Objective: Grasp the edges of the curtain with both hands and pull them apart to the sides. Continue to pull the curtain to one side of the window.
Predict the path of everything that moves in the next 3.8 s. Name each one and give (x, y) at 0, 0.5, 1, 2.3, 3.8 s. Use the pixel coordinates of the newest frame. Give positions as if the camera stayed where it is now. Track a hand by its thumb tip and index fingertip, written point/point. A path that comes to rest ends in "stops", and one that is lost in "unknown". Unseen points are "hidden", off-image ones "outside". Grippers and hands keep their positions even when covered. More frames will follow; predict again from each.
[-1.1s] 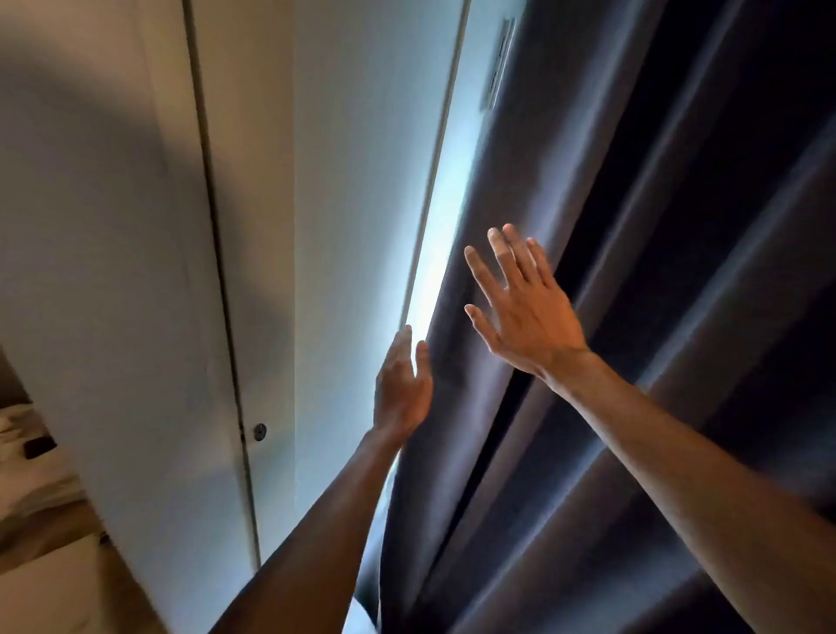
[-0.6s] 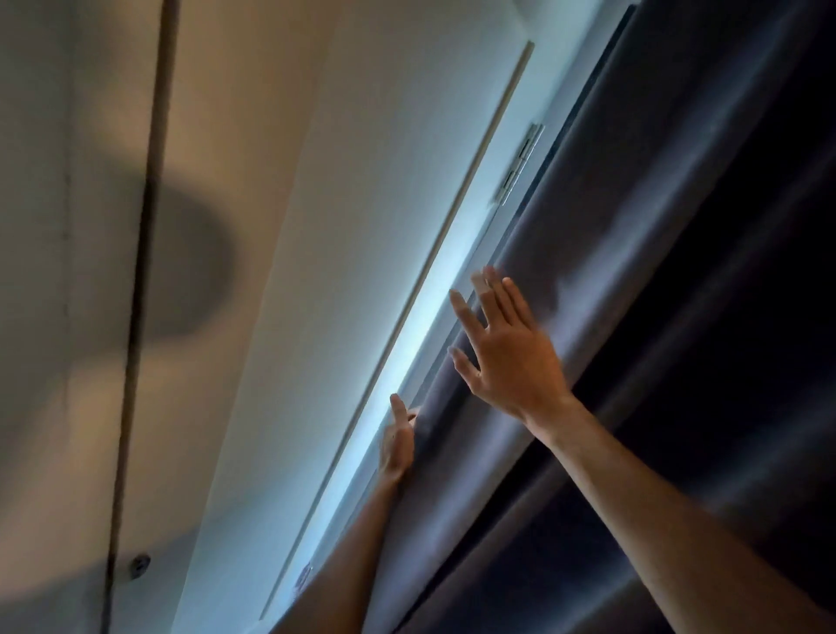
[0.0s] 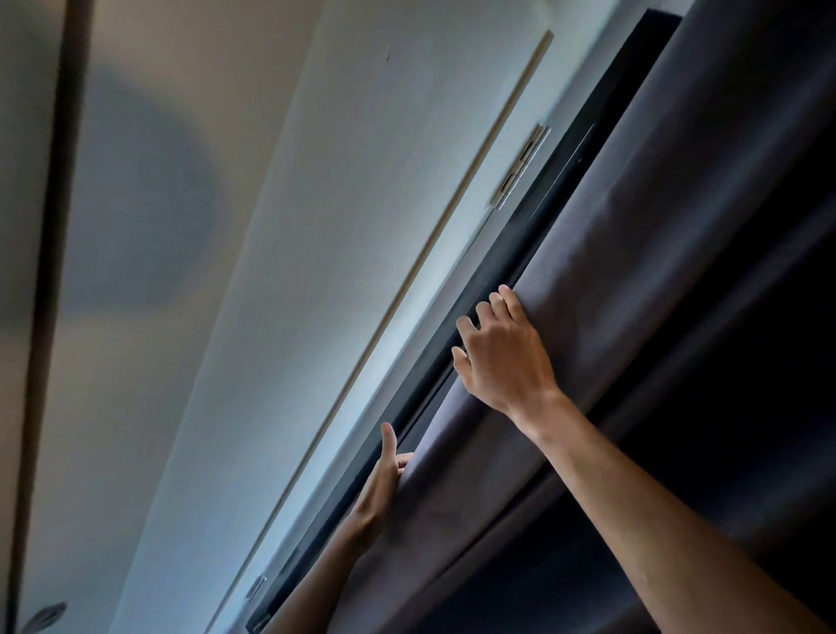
dark grey curtain: (640, 379) (648, 443) (783, 573) outside hidden
left hand: (391, 420)/(427, 470) (409, 458)/(397, 509) (520, 582)/(520, 597) outside unknown
right hand: (463, 353)/(479, 337) (468, 361)/(510, 370) (564, 411)/(587, 421) outside unknown

